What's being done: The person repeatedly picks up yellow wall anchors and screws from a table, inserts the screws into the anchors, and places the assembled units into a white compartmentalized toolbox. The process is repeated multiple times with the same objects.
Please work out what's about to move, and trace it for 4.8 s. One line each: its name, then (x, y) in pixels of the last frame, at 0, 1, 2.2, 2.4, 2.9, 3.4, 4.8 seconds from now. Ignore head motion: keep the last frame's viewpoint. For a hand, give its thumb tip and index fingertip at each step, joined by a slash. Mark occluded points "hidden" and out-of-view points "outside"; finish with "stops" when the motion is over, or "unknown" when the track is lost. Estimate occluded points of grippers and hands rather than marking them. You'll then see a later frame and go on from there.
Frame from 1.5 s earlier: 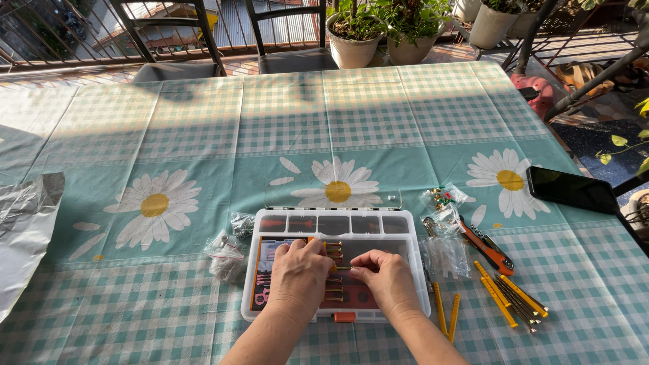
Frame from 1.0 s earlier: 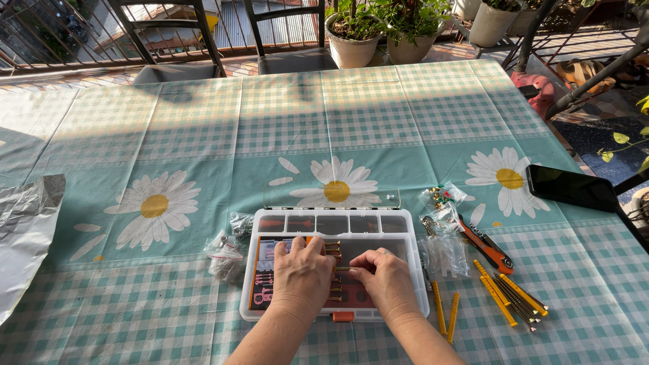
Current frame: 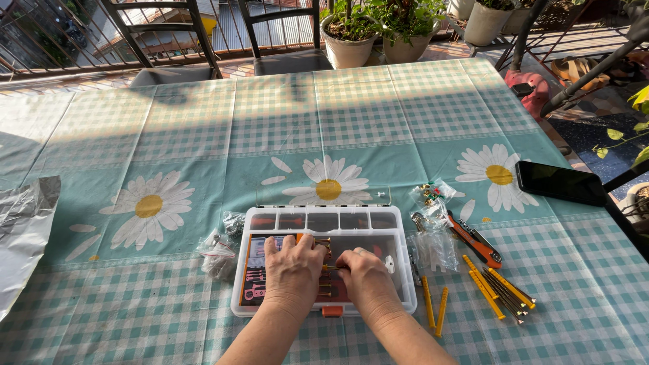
left hand: (310, 269)/(318, 257) (282, 256)/(290, 241) (260, 263)/(260, 239) (260, 261)/(260, 237) (258, 262)/(261, 240) (260, 262)/(260, 238) (264, 263)/(261, 242)
right hand: (341, 271)/(341, 265) (333, 266)/(337, 264) (343, 268)/(346, 258) (337, 269)/(345, 261) (337, 270)/(345, 266) (330, 272)/(341, 260) (328, 290)/(331, 277)

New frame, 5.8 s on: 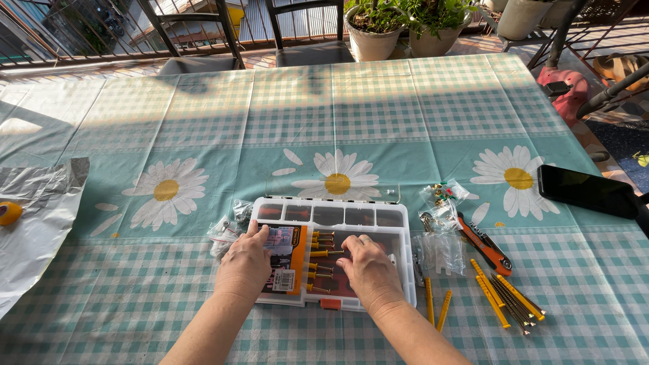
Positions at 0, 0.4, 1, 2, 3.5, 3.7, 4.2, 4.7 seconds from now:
yellow wall anchor with screw: (323, 253) (325, 258) (341, 265) hidden (313, 260) stops
left hand: (267, 252)/(265, 228) (269, 243)/(280, 222) (300, 244)/(301, 238) (282, 256)/(286, 246) (245, 272)/(237, 253) (254, 270)/(245, 250) (270, 270)/(252, 244) (268, 270)/(264, 242)
right hand: (339, 262)/(346, 249) (349, 259)/(351, 251) (363, 264)/(367, 263) (368, 267)/(370, 269) (347, 257)/(346, 256) (343, 253)/(344, 255) (326, 270)/(337, 250) (334, 265)/(336, 260)

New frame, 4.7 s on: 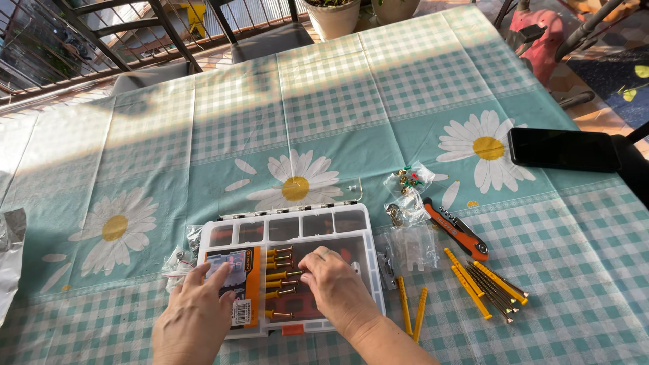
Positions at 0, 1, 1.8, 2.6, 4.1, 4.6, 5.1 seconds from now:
yellow wall anchor: (472, 292) (472, 292) (472, 292) hidden hidden (387, 193) (355, 228)
left hand: (232, 295)/(226, 264) (273, 303)/(287, 296) (399, 290)/(414, 285) (401, 296)/(408, 292) (374, 251)/(373, 242) (352, 179)/(351, 174) (377, 246)/(375, 235)
right hand: (302, 277)/(303, 271) (326, 289)/(322, 288) (474, 289)/(482, 279) (454, 287)/(456, 278) (439, 274)/(448, 269) unknown

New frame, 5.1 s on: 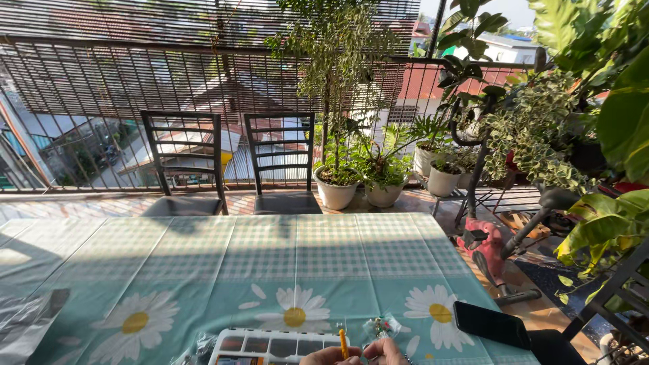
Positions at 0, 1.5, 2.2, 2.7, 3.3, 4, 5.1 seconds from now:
yellow wall anchor: (344, 344) outside outside (308, 359) (301, 355) outside outside
left hand: (360, 358)/(359, 351) outside outside (314, 364)/(320, 363) (314, 361)/(320, 359) outside/(249, 352) outside

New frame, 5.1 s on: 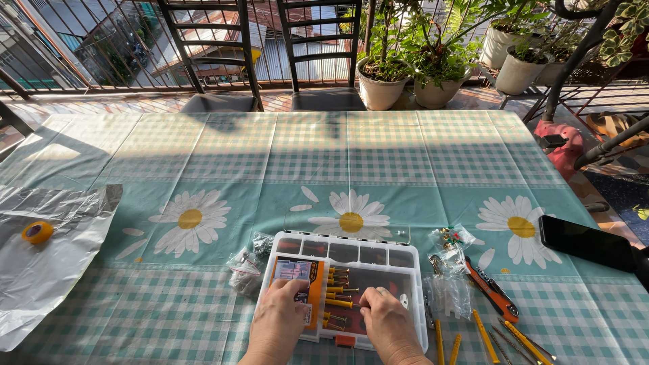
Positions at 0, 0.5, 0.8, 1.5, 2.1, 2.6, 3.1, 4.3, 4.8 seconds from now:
yellow wall anchor: (486, 337) (486, 337) (486, 337) (486, 337) (486, 337) (486, 337) (486, 337) hidden (480, 317)
left hand: (302, 309)/(300, 282) (290, 310)/(275, 269) (290, 309)/(275, 269) (289, 308)/(276, 270) (289, 308)/(276, 269) (289, 307)/(275, 270) (290, 309)/(276, 270) (441, 332)/(453, 330) (497, 352)/(484, 333)
right hand: (363, 311)/(367, 305) (369, 313)/(369, 304) (378, 317)/(378, 307) (345, 311)/(341, 305) (345, 310)/(341, 305) (347, 298)/(343, 281) (351, 301)/(347, 284) (488, 327)/(483, 322) outside

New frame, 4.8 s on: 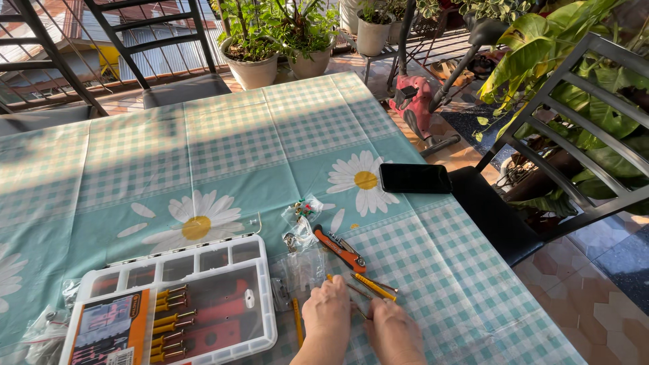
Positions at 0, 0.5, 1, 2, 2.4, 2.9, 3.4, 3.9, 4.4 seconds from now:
yellow wall anchor: (331, 279) (326, 283) (254, 279) (187, 305) (179, 319) (178, 317) (190, 311) (165, 298) (213, 328)
long metal screw: (359, 309) (358, 304) (295, 310) (230, 318) (222, 336) (218, 323) (229, 320) (204, 306) (252, 331)
left hand: (350, 305)/(337, 292) (330, 287)/(331, 280) (263, 281)/(267, 271) (212, 293)/(212, 284) (197, 309)/(209, 297) (203, 296)/(205, 306) (211, 296)/(221, 301) (190, 276)/(196, 294) (239, 310)/(249, 317)
right hand: (368, 324)/(375, 317) (369, 327)/(373, 325) (313, 330)/(317, 322) (234, 325)/(243, 314) (216, 341)/(222, 347) (221, 332)/(231, 320) (225, 320)/(231, 339) (201, 318)/(218, 308) (247, 335)/(258, 330)

